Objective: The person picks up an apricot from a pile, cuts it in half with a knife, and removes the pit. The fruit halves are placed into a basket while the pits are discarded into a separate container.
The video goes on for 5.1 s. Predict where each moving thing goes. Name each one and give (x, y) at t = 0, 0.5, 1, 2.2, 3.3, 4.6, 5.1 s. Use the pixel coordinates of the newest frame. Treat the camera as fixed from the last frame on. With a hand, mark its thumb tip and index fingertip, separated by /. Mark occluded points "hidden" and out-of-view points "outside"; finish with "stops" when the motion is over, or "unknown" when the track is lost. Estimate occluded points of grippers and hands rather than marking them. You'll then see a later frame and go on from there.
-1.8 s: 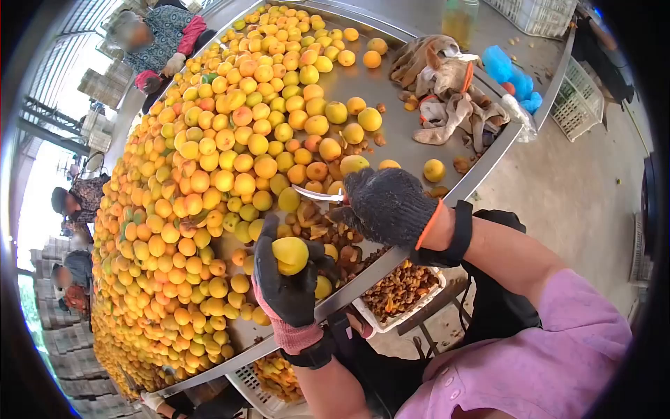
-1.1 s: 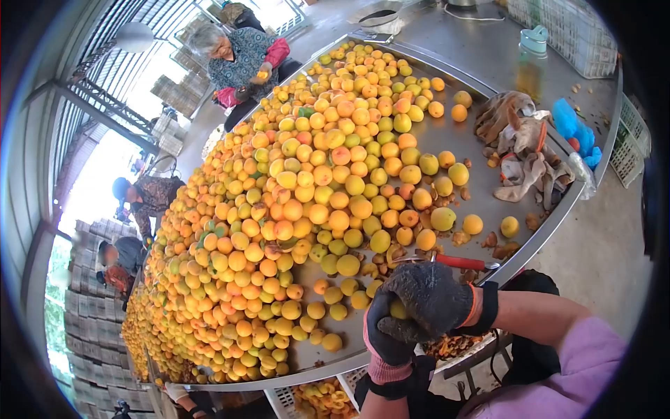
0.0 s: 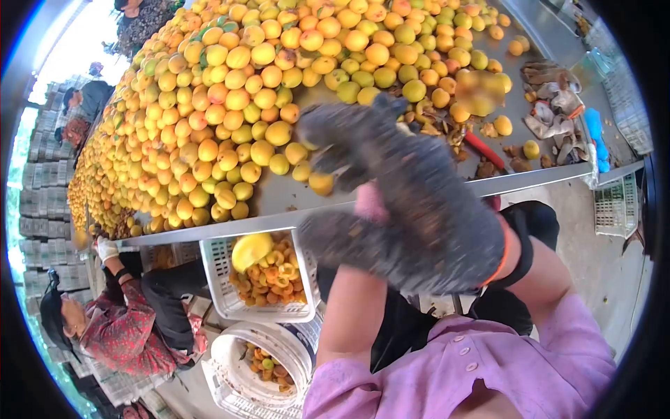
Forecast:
red-handled curved knife: (473, 140) (461, 133) (550, 97) (549, 132) (528, 151) (502, 129) (515, 124)
yellow apricot, cut to a half with pit: (410, 138) (373, 145) (436, 104) (456, 121) (449, 132) (456, 150) (454, 138)
left hand: (338, 139)/(379, 127) (399, 143)/(335, 87) (449, 125)/(430, 73) (464, 123)/(447, 76) (456, 128)/(450, 83) (467, 136)/(459, 111) (470, 137)/(457, 109)
right hand: (365, 173)/(367, 110) (475, 148)/(475, 140) (533, 103)/(528, 82) (531, 119)/(524, 117) (506, 137)/(501, 133) (487, 127)/(491, 130) (494, 139)/(499, 115)

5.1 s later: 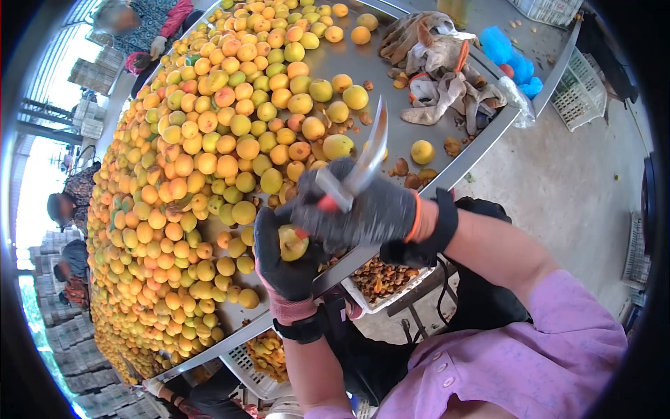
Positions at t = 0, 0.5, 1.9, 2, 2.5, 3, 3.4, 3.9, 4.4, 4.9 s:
red-handled curved knife: (336, 196) (318, 226) (350, 185) (350, 186) (347, 176) (317, 205) (308, 243) (285, 247) (277, 233) (275, 214)
yellow apricot, cut to a half with pit: (292, 243) (295, 258) (264, 235) (265, 238) (272, 238) (283, 243) (292, 246) (274, 260) (292, 265) (271, 259)
left hand: (313, 226)/(282, 211) (321, 241)/(289, 216) (280, 221)/(229, 202) (282, 222)/(233, 202) (303, 220)/(235, 201) (272, 209)/(249, 204) (325, 241)/(249, 203) (305, 252)/(242, 222) (268, 246)/(238, 233) (291, 250)/(225, 232)
right hand: (308, 243)/(298, 218) (287, 249)/(301, 237) (301, 210)/(309, 211) (302, 215)/(307, 215) (303, 205)/(311, 207) (287, 235)/(285, 221) (316, 244)/(295, 226) (277, 261)/(277, 244) (261, 250)/(264, 235) (266, 245)/(265, 231)

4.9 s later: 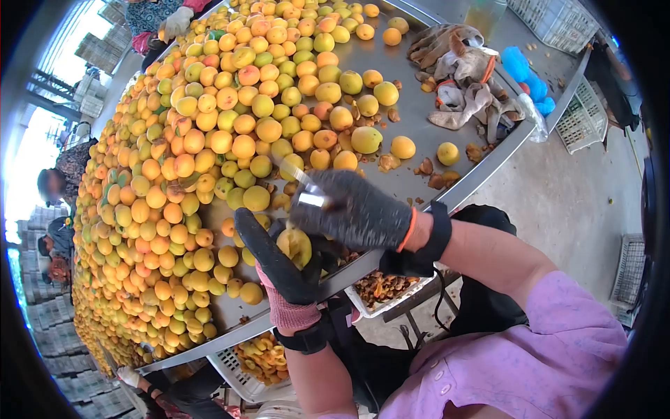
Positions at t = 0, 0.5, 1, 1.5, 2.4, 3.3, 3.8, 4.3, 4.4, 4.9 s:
red-handled curved knife: (311, 196) (365, 154) (395, 136) (393, 143) (386, 359) (375, 365) (400, 370) (443, 351) (453, 351) (470, 342)
yellow apricot, cut to a half with pit: (294, 247) (226, 292) hidden hidden hidden hidden hidden hidden hidden hidden
yellow-orange apricot: hidden (297, 253) (297, 253) (283, 253) (378, 372) (352, 355) (399, 400) (450, 371) (452, 366) (479, 356)
left hand: (315, 239)/(246, 212) (191, 279)/(210, 262) (218, 365)/(194, 369) (282, 249)/(271, 247) (367, 361)/(364, 336) (328, 344)/(337, 325) (347, 399)/(398, 360) (434, 371)/(430, 351) (435, 364)/(428, 352) (460, 356)/(453, 342)
right hand: (297, 229)/(296, 214) (353, 173)/(365, 170) (384, 165)/(393, 160) (387, 164)/(398, 162) (395, 375)/(404, 358) (389, 357)/(380, 373) (411, 381)/(421, 361) (446, 371)/(447, 348) (457, 371)/(457, 349) (476, 362)/(482, 339)

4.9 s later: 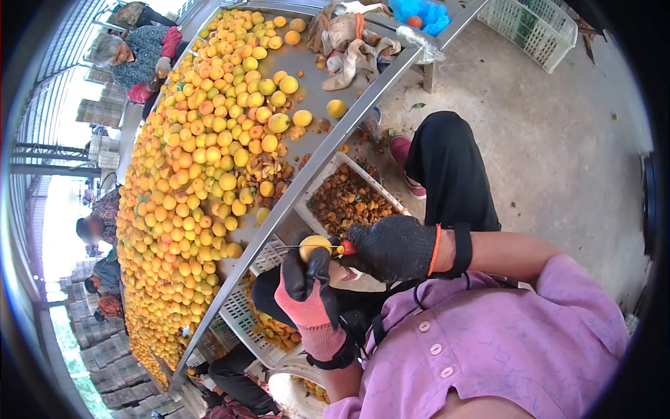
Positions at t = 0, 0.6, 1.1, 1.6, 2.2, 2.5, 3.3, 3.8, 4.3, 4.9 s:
red-handled curved knife: (337, 248) (318, 258) (288, 270) (286, 264) (227, 200) (223, 174) (250, 154) (247, 147) (244, 195) (238, 216)
yellow-orange apricot: (315, 249) (281, 265) (243, 281) (235, 295) (209, 238) (211, 202) (207, 179) (216, 193) (214, 192) (223, 194)
left hand: (314, 255)/(311, 243) (301, 253)/(287, 234) (263, 267)/(256, 250) (264, 285)/(248, 257) (253, 238)/(239, 230) (243, 207)/(215, 184) (227, 182)/(211, 173) (239, 196)/(214, 183) (218, 188)/(222, 181) (228, 191)/(227, 186)
right hand: (350, 270)/(362, 250) (329, 272)/(335, 249) (300, 284)/(308, 272) (302, 281)/(304, 264) (241, 233)/(231, 206) (234, 195)/(234, 182) (232, 175)/(229, 166) (231, 177)/(234, 169) (232, 201)/(235, 195) (230, 211)/(228, 199)

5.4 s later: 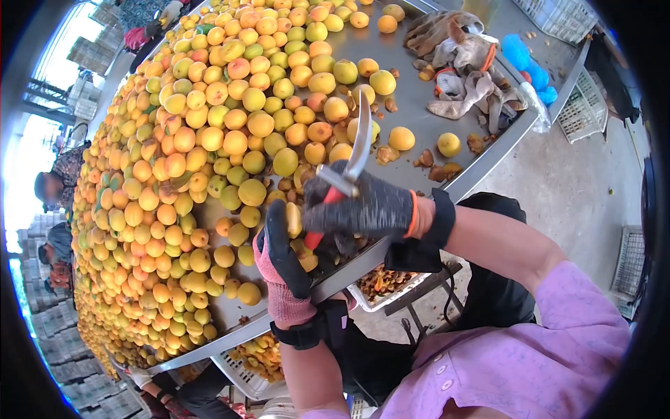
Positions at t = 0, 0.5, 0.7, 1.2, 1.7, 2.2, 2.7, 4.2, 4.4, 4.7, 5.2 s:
red-handled curved knife: (340, 184) (343, 221) (346, 174) (325, 255) (294, 260) (306, 246) (336, 200) (366, 242) (382, 369) (410, 348) (388, 351)
yellow-orange apricot: (299, 241) (279, 250) (292, 246) (252, 246) (261, 220) (280, 219) (286, 241) hidden hidden hidden hidden
small yellow apricot: (249, 293) (249, 293) (249, 293) (249, 293) (249, 293) (249, 293) (249, 293) (271, 352) (341, 364) (398, 356) (375, 352)
left hand: (294, 234)/(280, 201) (301, 233)/(248, 216) (295, 230)/(266, 203) (227, 239)/(247, 220) (267, 224)/(245, 207) (264, 217)/(285, 199) (285, 219)/(276, 202) (259, 357)/(243, 313) (343, 358)/(319, 337) (380, 358)/(396, 325) (349, 349)/(341, 323)
right hand: (309, 215)/(318, 216) (306, 258)/(302, 242) (314, 213)/(318, 214) (291, 272)/(293, 247) (308, 255)/(283, 229) (323, 249)/(303, 224) (331, 228)/(325, 201) (373, 286)/(374, 254) (393, 385)/(387, 365) (415, 363)/(422, 347) (389, 367)/(400, 353)

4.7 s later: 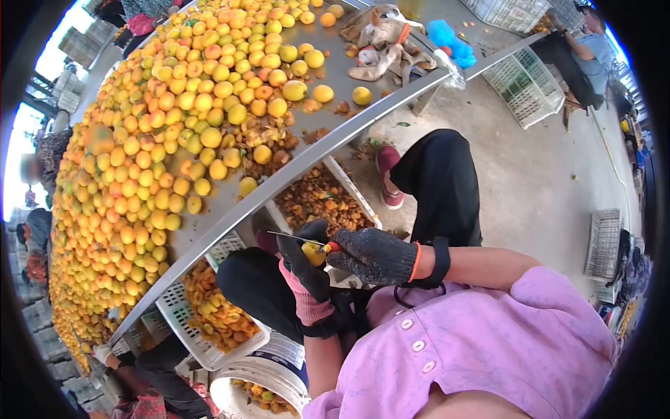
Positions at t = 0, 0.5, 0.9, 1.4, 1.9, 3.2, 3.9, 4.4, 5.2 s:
red-handled curved knife: (325, 246) (308, 256) (302, 269) (282, 277) (317, 279) (383, 202) (319, 178) (259, 126) (243, 139)
small yellow apricot: (313, 253) (298, 267) (281, 275) (264, 281) (300, 282) (379, 195) (283, 179) (227, 132) (219, 127)
left hand: (291, 241)/(311, 225) (273, 257)/(269, 234) (240, 273)/(284, 254) (237, 283)/(238, 253) (244, 272)/(259, 234) (363, 209)/(344, 173) (296, 169)/(285, 161) (242, 131)/(240, 120) (223, 141)/(219, 122)
right hand: (330, 261)/(339, 251) (309, 272)/(321, 263) (307, 281)/(318, 268) (289, 296)/(296, 295) (330, 299)/(332, 282) (391, 238)/(389, 215) (336, 203)/(326, 175) (272, 148)/(274, 131) (263, 156)/(257, 136)

